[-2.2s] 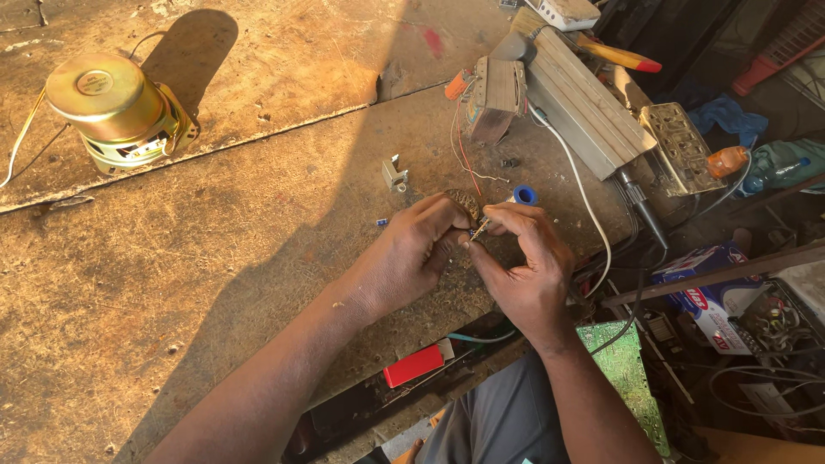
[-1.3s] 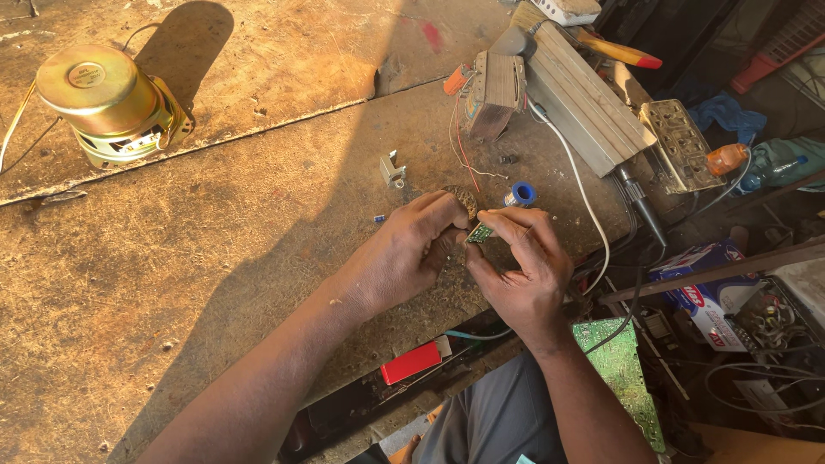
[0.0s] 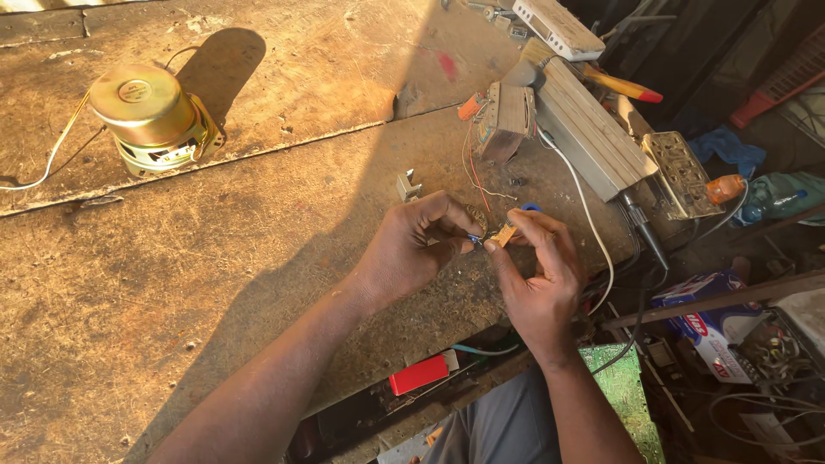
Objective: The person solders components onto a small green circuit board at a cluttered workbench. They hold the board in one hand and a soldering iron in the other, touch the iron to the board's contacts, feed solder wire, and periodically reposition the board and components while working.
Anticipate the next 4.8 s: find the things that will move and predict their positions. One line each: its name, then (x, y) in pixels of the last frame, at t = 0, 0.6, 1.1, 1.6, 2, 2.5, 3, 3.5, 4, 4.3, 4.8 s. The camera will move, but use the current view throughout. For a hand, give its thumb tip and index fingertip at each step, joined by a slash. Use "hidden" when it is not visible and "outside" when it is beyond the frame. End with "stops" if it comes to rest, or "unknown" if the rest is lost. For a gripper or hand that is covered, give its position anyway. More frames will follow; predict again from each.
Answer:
small green circuit board: (503, 236) (507, 232) (520, 231) (497, 242) (505, 245) (506, 241) (504, 242) (502, 240) (494, 249) (484, 243) (484, 247)
tiny blue component: (474, 240) (459, 225) (453, 232) (448, 239) stops
left hand: (468, 246)/(468, 235) (450, 231)/(454, 221) (445, 246)/(445, 229) (489, 262)/(499, 214) (488, 264)/(498, 229) (487, 261)/(497, 229) (485, 261)/(495, 232) (486, 261)/(495, 233) (481, 251)/(485, 237) (474, 244)/(486, 224) (471, 246)/(488, 230)
right hand: (492, 247)/(515, 210) (498, 249)/(521, 214) (518, 251)/(533, 215) (519, 254)/(504, 225) (528, 246)/(510, 233) (529, 235)/(508, 228) (525, 237)/(503, 230) (522, 235)/(501, 228) (508, 246)/(492, 238) (496, 255)/(502, 225) (488, 263)/(501, 230)

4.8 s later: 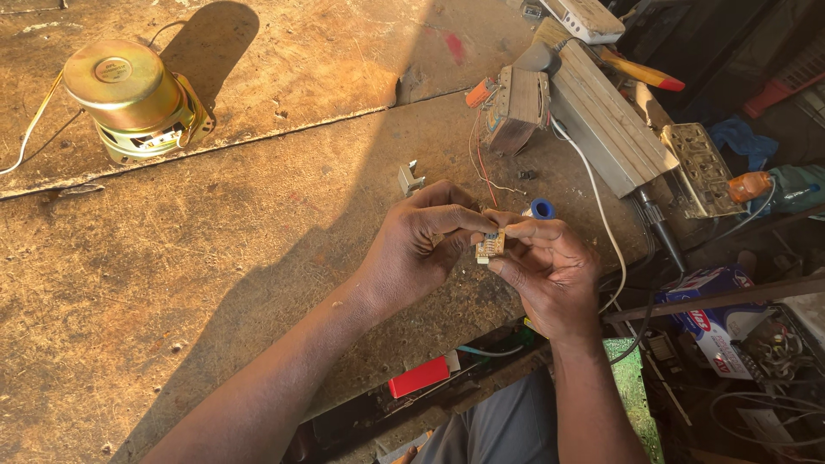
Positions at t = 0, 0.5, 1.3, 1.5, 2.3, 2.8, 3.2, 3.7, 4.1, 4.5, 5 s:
small green circuit board: (490, 246) (491, 246) (489, 241) (491, 243) (532, 223) (558, 207) (552, 265) (535, 283) (365, 327) stops
small black component with metal pins: (503, 237) (503, 237) (503, 237) (503, 237) (503, 237) (503, 237) (503, 237) (503, 237) (503, 237) (487, 248) hidden
left hand: (476, 246)/(495, 229) (476, 245)/(496, 226) (475, 237)/(491, 221) (474, 238)/(488, 222) (401, 177)/(410, 158) (419, 230)/(419, 211) (400, 230)/(413, 228) (407, 197)/(418, 181) (412, 192)/(421, 175) (416, 195)/(425, 180) (416, 195)/(428, 177)
right hand: (493, 263)/(509, 229) (494, 264)/(506, 229) (501, 257)/(503, 223) (503, 250)/(502, 231) (543, 228)/(549, 198) (561, 217)/(578, 205) (562, 273)/(572, 264) (531, 300)/(543, 287) (513, 248)/(508, 223) (490, 253)/(487, 231) (446, 256)/(441, 233)

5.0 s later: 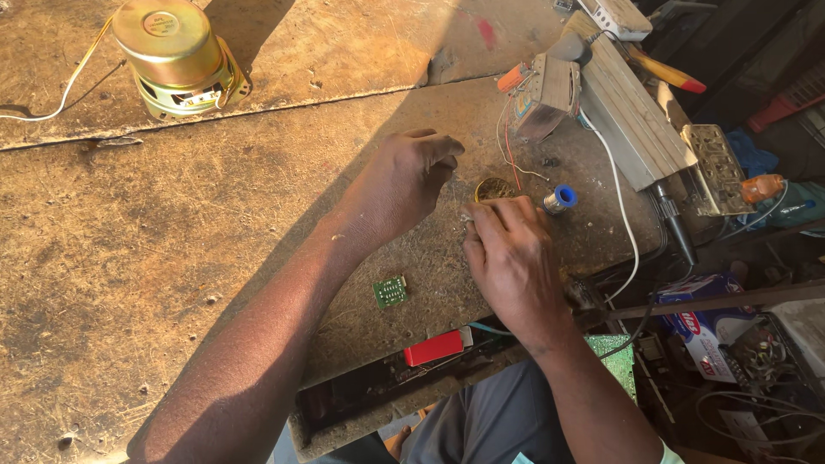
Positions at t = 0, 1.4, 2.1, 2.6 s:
small black component with metal pins: hidden hidden (569, 270) (654, 426)
left hand: (445, 170)/(457, 152) (478, 191)/(491, 166) (484, 200)/(473, 177) (442, 209)/(432, 172)
right hand: (470, 231)/(468, 207) (500, 217)/(497, 202) (586, 255)/(567, 252) (668, 417)/(664, 416)

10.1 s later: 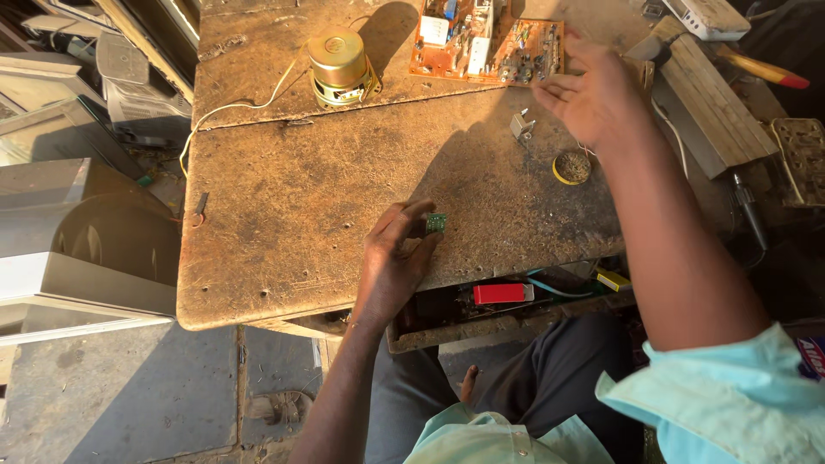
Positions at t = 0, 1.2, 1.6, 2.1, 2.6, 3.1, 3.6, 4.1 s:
small green circuit board: (436, 223) (513, 209) (517, 213) (521, 217) (521, 216) (521, 216) (520, 215) hidden
soldering iron with black handle: (745, 200) (751, 202) outside (624, 273) (605, 268) (590, 274) (584, 274) (628, 273)
left hand: (440, 239)/(434, 204) (498, 213)/(531, 199) (501, 216)/(533, 200) (506, 222)/(539, 209) (506, 222)/(539, 208) (507, 221)/(538, 207) (507, 222)/(537, 205) (506, 210)/(535, 189)
right hand: (571, 42)/(566, 50) (760, 240)/(777, 233) outside (656, 307)/(668, 297) (632, 302)/(645, 286) (610, 315)/(621, 294) (599, 317)/(611, 294) (637, 312)/(656, 296)

